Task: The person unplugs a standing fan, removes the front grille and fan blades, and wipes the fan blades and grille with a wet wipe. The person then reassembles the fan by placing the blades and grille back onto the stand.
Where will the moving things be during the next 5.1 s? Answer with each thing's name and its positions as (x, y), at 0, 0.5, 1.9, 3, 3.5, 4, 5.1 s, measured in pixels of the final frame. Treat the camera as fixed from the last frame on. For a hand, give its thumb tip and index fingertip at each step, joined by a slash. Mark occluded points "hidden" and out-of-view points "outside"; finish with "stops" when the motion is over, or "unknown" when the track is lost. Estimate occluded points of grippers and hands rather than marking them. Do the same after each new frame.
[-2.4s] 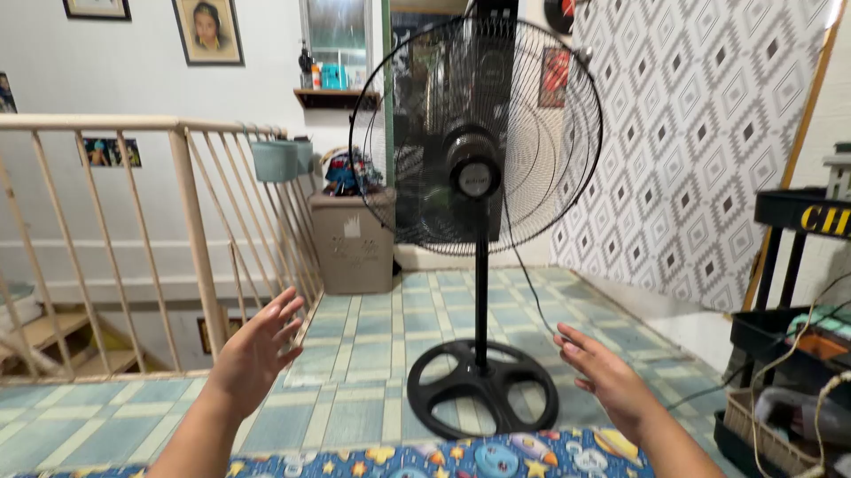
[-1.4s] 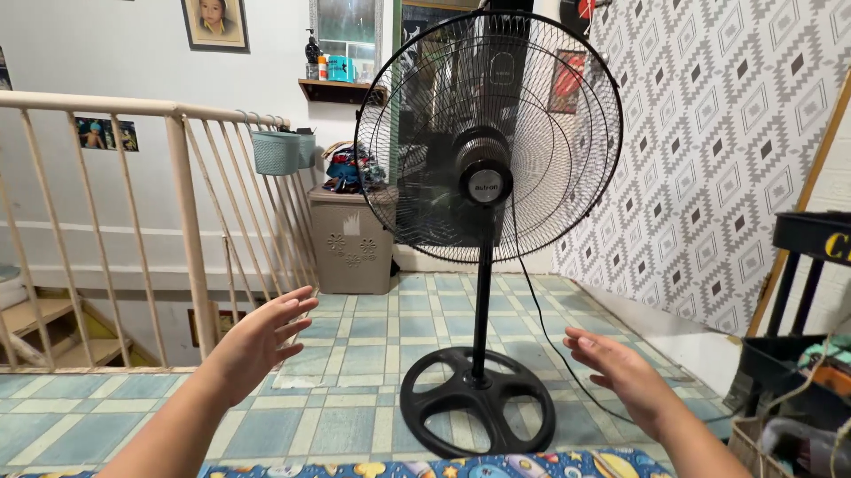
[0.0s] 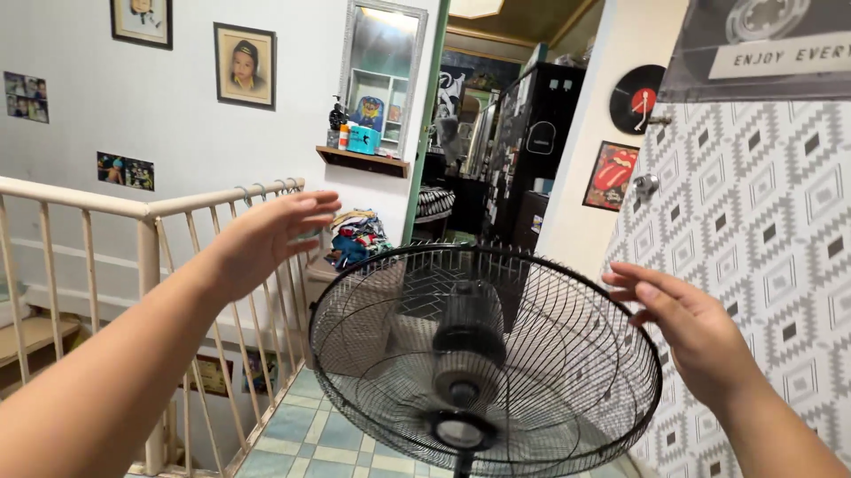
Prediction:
left hand: (308, 205)/(335, 197) (361, 185)/(377, 189) (449, 292)/(459, 290) (465, 296)/(462, 290) (467, 297)/(465, 289) (448, 294)/(466, 271) (400, 201)/(422, 205)
right hand: (645, 290)/(617, 273) (574, 243)/(565, 245) (524, 257)/(515, 261) (544, 309)/(530, 306) (540, 303)/(523, 298) (551, 280)/(535, 279) (583, 239)/(567, 229)

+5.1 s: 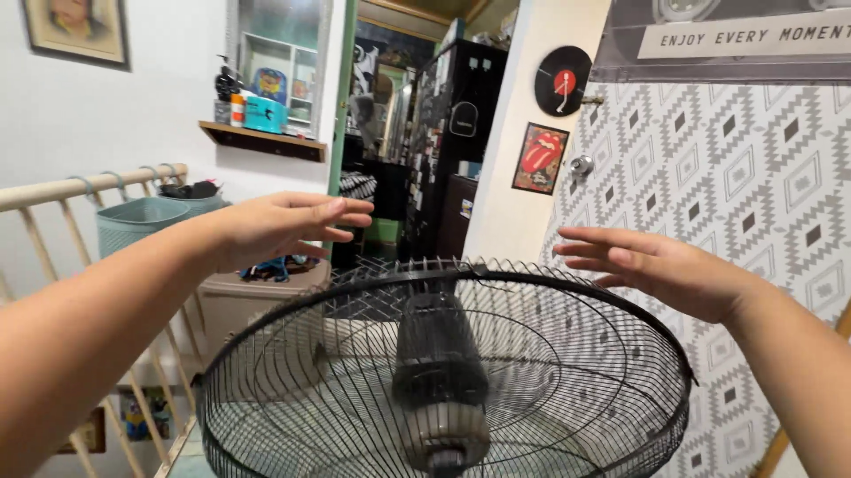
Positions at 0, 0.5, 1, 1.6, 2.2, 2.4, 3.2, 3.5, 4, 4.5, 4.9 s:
left hand: (339, 204)/(368, 206) (158, 363)/(250, 299) outside outside outside outside outside outside outside outside outside
right hand: (611, 250)/(566, 232) outside/(615, 352) outside outside outside outside outside outside outside outside outside

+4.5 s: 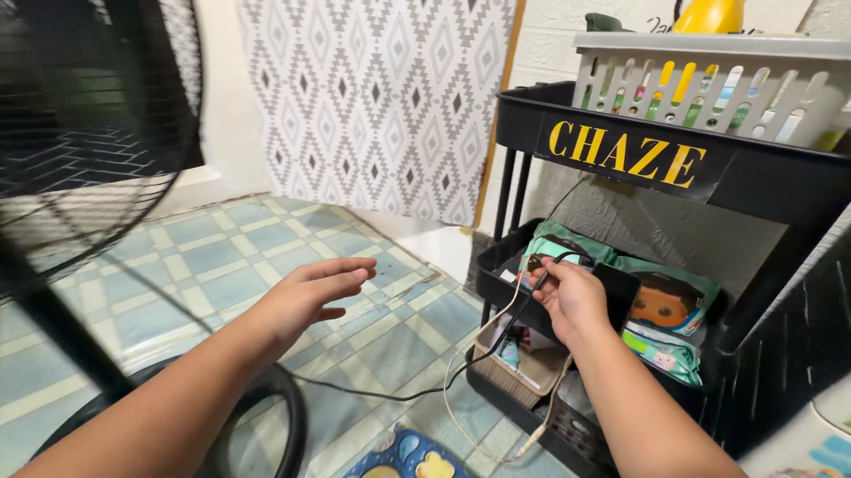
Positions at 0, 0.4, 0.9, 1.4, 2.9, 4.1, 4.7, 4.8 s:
black fan power cord: (419, 394) (396, 446) (418, 438) (396, 370) (367, 408) hidden hidden hidden
left hand: (359, 273)/(374, 264) (327, 374)/(341, 350) (420, 380)/(416, 369) (412, 400)/(412, 394) (345, 345)/(348, 357) unknown
right hand: (552, 265)/(545, 262) (494, 285)/(484, 281) (504, 343)/(494, 336) (499, 406)/(490, 399) (464, 355)/(477, 340) (205, 468)/(197, 459) (76, 317)/(76, 276) (56, 246)/(57, 211)

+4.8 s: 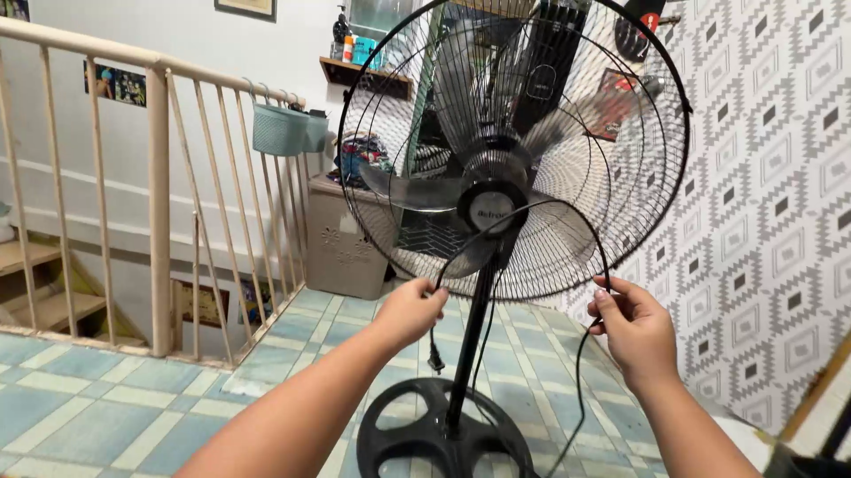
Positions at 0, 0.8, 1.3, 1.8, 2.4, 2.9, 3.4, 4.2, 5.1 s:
black fan power cord: (606, 276) (505, 314) (479, 305) stops
left hand: (447, 291)/(442, 299) (364, 187)/(336, 177) (388, 198)/(371, 181) (371, 177)/(356, 158) (401, 116)/(357, 73) (354, 87)/(332, 77) (340, 90)/(340, 111) (335, 95)/(334, 112) (338, 109)/(336, 114)
right hand: (601, 293)/(595, 281) (513, 322)/(507, 314) (496, 305)/(496, 296) (554, 182)/(552, 166) (580, 110)/(616, 47) (609, 73)/(644, 29) (691, 89)/(688, 94) (705, 114)/(703, 100) (695, 138)/(720, 127)

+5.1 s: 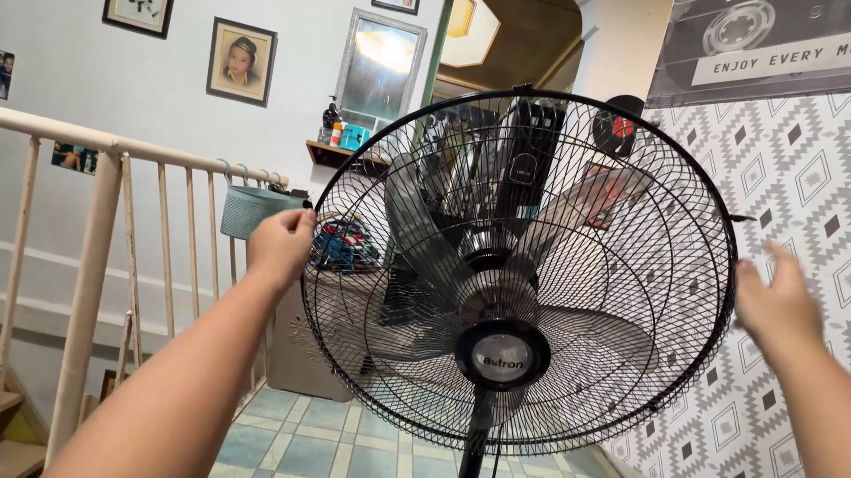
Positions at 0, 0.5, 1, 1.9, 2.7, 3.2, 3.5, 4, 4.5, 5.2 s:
left hand: (310, 212)/(309, 217) (304, 312)/(304, 304) (323, 364)/(313, 343) (331, 374)/(327, 375) (329, 373)/(332, 362) (320, 360)/(324, 345) (303, 314)/(307, 307) (342, 320)/(300, 309) (341, 299)/(298, 275) (423, 231)/(371, 145)
right hand: (743, 266)/(766, 252) (692, 393)/(672, 379) (648, 427)/(652, 403) (657, 421)/(660, 418) (663, 426)/(665, 423) (662, 429)/(664, 426) (656, 424)/(661, 423) (669, 414)/(711, 381) (683, 333)/(759, 289) (592, 217)/(658, 138)

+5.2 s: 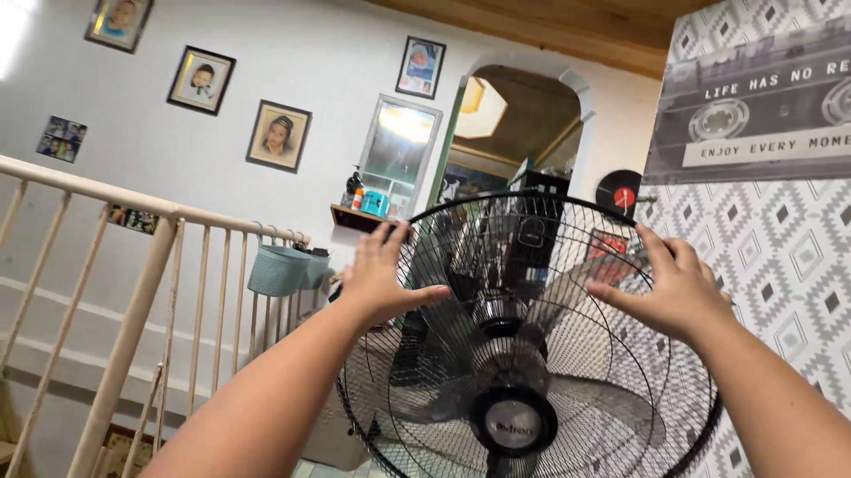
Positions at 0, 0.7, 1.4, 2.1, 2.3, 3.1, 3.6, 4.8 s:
black wire front fan grille: (519, 385) (519, 385) (519, 385) (512, 418) (512, 428) outside outside outside
left hand: (444, 300)/(401, 225) (548, 197)/(518, 200) (515, 189)/(519, 195) (450, 232)/(433, 236) (426, 235)/(403, 256) outside/(295, 445) outside outside
right hand: (589, 292)/(642, 226) (596, 295)/(654, 227) (595, 301)/(660, 233) (608, 341)/(680, 269) (619, 363)/(687, 271) outside/(628, 456) outside outside

